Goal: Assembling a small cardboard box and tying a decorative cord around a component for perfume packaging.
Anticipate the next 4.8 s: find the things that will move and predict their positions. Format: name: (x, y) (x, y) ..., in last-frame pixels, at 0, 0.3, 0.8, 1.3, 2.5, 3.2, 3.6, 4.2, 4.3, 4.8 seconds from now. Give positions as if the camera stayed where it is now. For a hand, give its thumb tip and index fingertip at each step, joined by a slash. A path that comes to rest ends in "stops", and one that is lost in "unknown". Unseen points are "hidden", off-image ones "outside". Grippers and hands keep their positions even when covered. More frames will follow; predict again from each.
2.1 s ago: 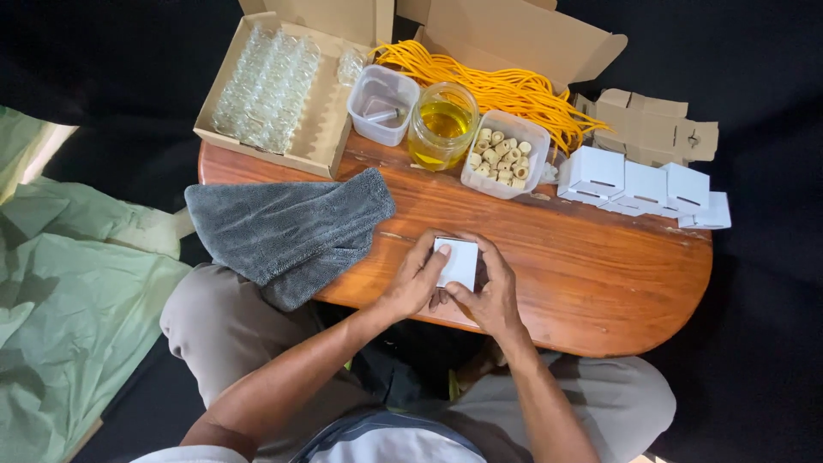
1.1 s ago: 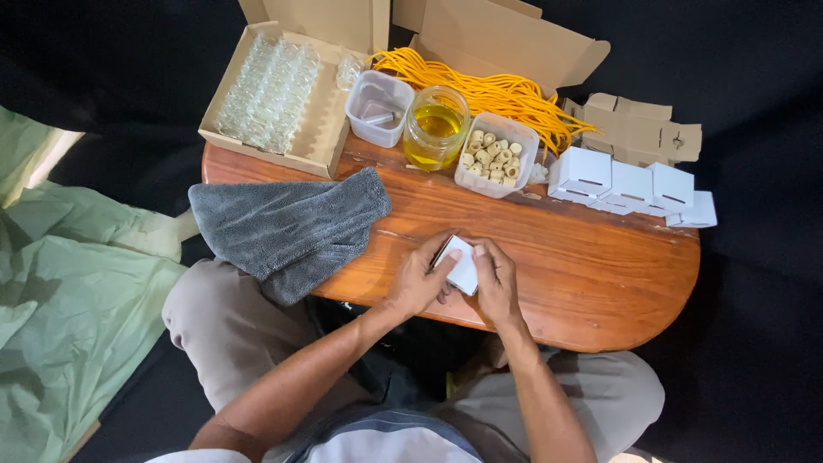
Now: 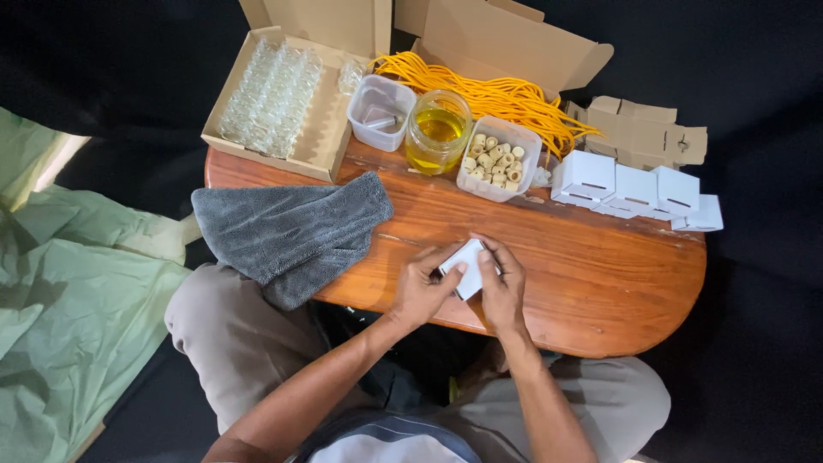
small white cardboard box: (468, 268) (454, 261) (458, 267) (455, 271) (456, 273) (458, 271) (450, 263) (456, 257) (459, 251) (452, 245)
left hand: (463, 263)/(465, 248) (448, 263)/(439, 223) (448, 257)/(451, 236) (448, 255)/(450, 245) (454, 262)/(453, 243) (451, 263)/(457, 242) (435, 247)/(447, 233) (450, 247)/(449, 255) (457, 251)/(452, 251) (439, 244)/(445, 231)
right hand: (482, 254)/(472, 235) (448, 276)/(467, 227) (480, 250)/(458, 241) (470, 257)/(457, 237) (457, 267)/(458, 234) (464, 259)/(457, 245) (441, 300)/(451, 236) (462, 266)/(459, 262) (472, 255)/(466, 266) (462, 277)/(461, 230)

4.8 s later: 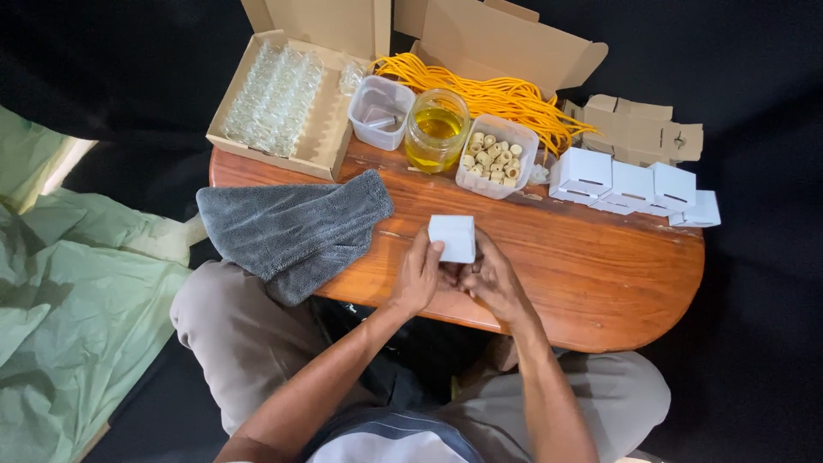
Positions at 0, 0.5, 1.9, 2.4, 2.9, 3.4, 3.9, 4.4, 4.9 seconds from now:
small white cardboard box: (451, 239) (453, 245) (460, 240) (733, 234) (713, 211) (710, 198) stops
left hand: (438, 238)/(445, 226) (464, 261)/(436, 218) (448, 250)/(442, 223) (454, 252)/(458, 238) (455, 253)/(466, 248) (456, 255)/(466, 251) (457, 255)/(467, 251) (460, 259)/(466, 254) (460, 257)/(469, 258)
right hand: (461, 271)/(460, 225) (459, 261)/(465, 243) (448, 266)/(476, 219) (701, 234)/(754, 235) (685, 214)/(738, 208) (694, 206)/(743, 195) (708, 203)/(745, 197) (737, 225)/(764, 220) (505, 255)/(497, 256)

